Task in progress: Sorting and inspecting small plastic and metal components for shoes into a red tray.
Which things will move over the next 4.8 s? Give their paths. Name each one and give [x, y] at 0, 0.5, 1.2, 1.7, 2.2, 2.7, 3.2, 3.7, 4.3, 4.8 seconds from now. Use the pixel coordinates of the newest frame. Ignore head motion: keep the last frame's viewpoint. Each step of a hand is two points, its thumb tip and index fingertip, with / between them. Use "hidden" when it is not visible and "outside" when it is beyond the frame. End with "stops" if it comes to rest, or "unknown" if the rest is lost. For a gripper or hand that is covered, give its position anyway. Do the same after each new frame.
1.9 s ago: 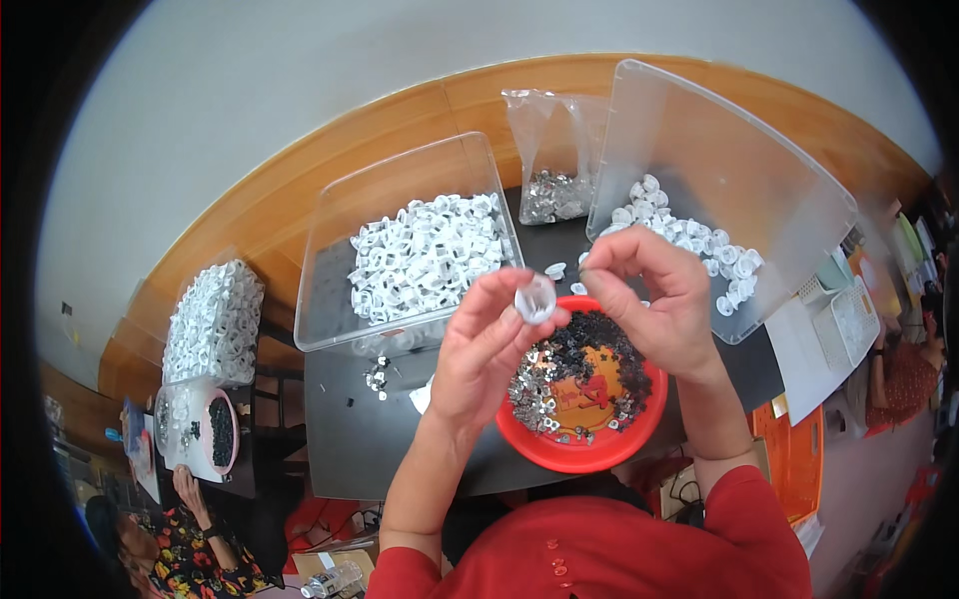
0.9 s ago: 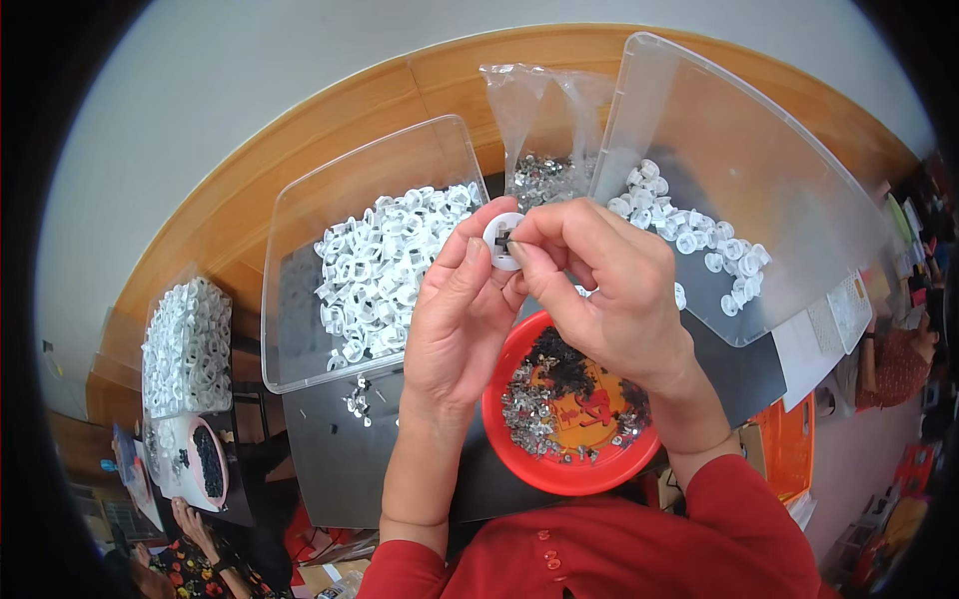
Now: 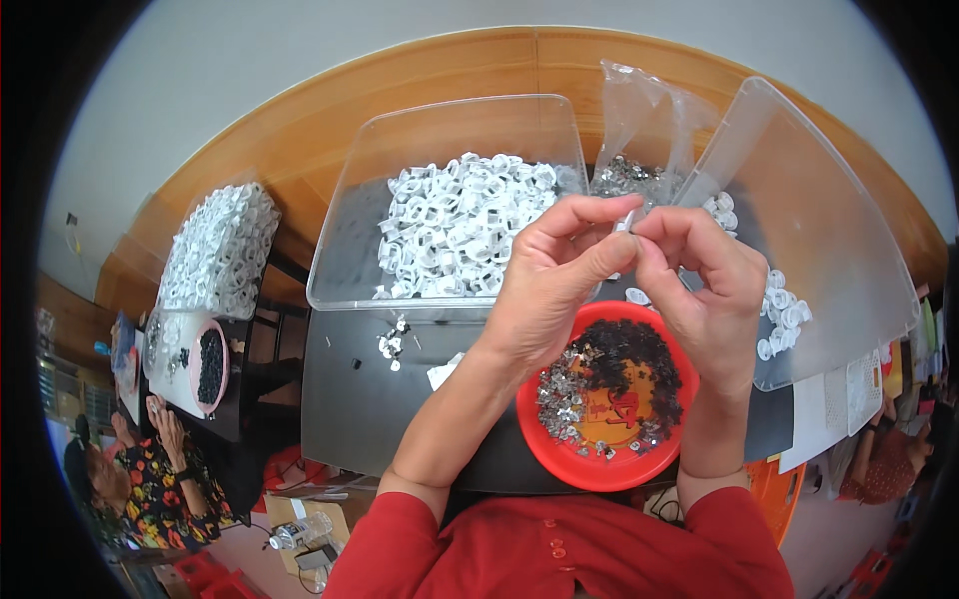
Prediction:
white round plastic cap: hidden hidden [669, 287] [633, 330] [594, 372] [560, 380] [565, 407] [583, 430] [559, 429] [556, 424]
left hand: [630, 244]/[629, 202] [604, 216]/[610, 188] [552, 223]/[604, 206] [563, 388]/[591, 379] [597, 412]/[598, 366] [558, 404]/[557, 364] [568, 417]/[579, 402] [585, 431]/[594, 423] [589, 438]/[586, 428] [587, 434]/[585, 429]
right hand: [641, 246]/[645, 235] [670, 226]/[668, 223] [669, 265]/[683, 265] [676, 297]/[684, 298] [620, 398]/[619, 402] [605, 437]/[612, 433] [614, 420]/[620, 416] [605, 437]/[612, 428] [606, 433]/[608, 424] [613, 431]/[610, 422]

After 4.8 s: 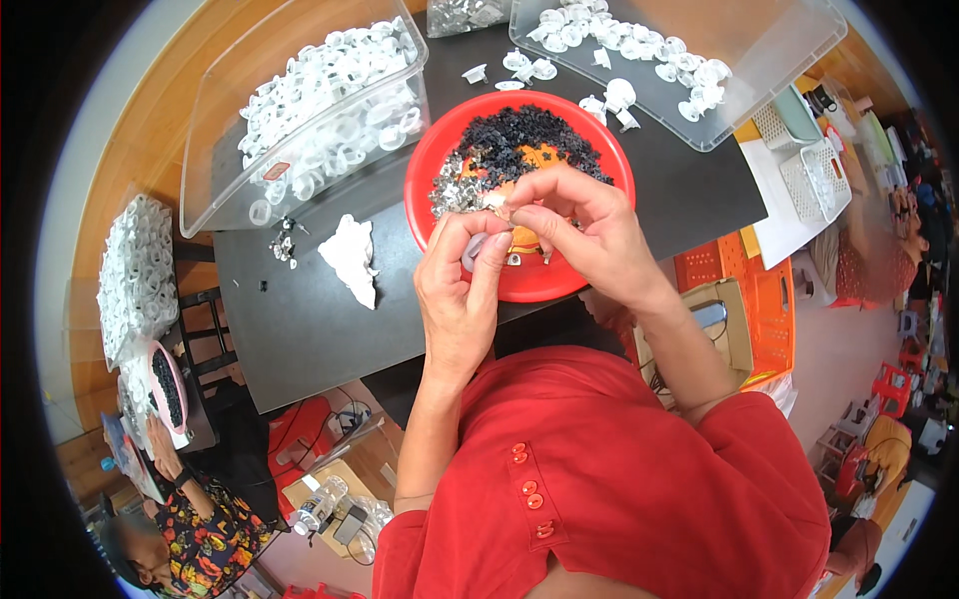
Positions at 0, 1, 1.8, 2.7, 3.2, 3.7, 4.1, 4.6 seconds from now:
white round plastic cap: [477, 252] [495, 235] [504, 225] [402, 220] [420, 213] [419, 208] [462, 204] [466, 226]
small silver metal plate: [505, 217] [532, 208] [517, 222] [417, 221] [435, 213] [436, 207] [448, 219] [466, 237]
left hand: [501, 235]/[497, 231] [482, 221]/[507, 194] [500, 229]/[504, 191] [411, 220]/[408, 185] [425, 215]/[425, 176] [430, 212]/[427, 170] [461, 211]/[462, 167] [449, 251]/[457, 194]
right hand: [523, 213]/[518, 207] [551, 212]/[553, 207] [537, 240]/[534, 230] [452, 539]/[428, 527] [459, 519]/[437, 506] [491, 513]/[468, 502] [480, 549]/[455, 544] [502, 486]/[476, 467]

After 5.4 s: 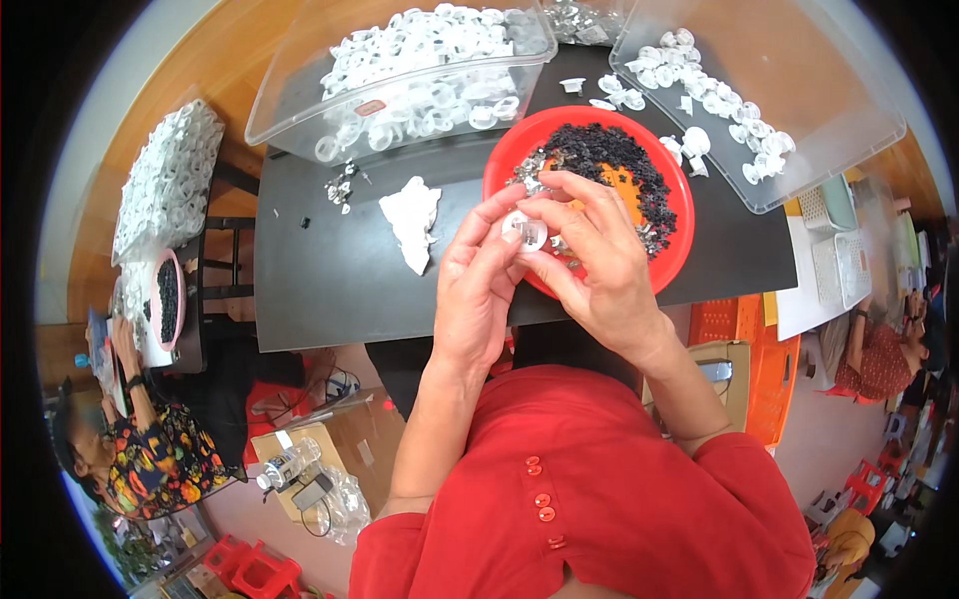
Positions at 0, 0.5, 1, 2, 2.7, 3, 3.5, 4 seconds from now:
white round plastic cap: [524, 231] [552, 226] [512, 233] [546, 232] [519, 235] [518, 236] [555, 227] [545, 226]
small silver metal plate: [529, 232] [551, 226] hidden hidden hidden hidden hidden hidden
small black clip: hidden hidden hidden [581, 223] [554, 222] [551, 223] [567, 228] [548, 229]
left hand: [513, 230]/[518, 188] [544, 229]/[552, 193] [505, 233]/[507, 198] [568, 230]/[570, 216] [538, 226]/[541, 216] [542, 230]/[549, 221] [536, 226]/[553, 198] [529, 229]/[533, 196]
right hand: [538, 254]/[532, 207] [568, 245]/[569, 205] [626, 223]/[631, 200] [597, 217]/[596, 221] [578, 227]/[586, 219] [572, 230]/[576, 222] [578, 235]/[588, 227] [563, 240]/[573, 227]

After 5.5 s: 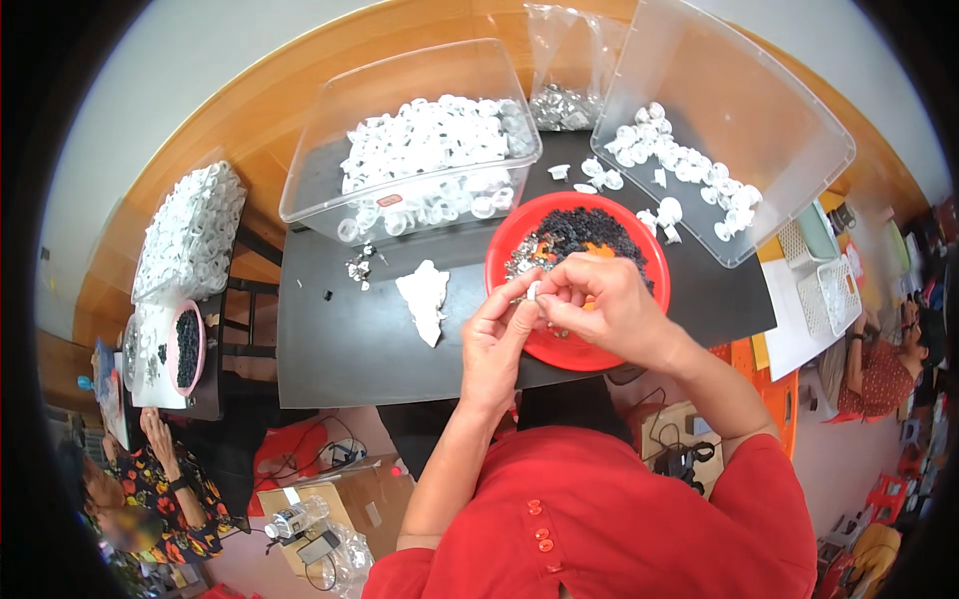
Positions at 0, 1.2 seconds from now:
left hand: [536, 300]/[531, 267] [521, 307]/[516, 286]
right hand: [550, 299]/[556, 294] [554, 165]/[568, 166]

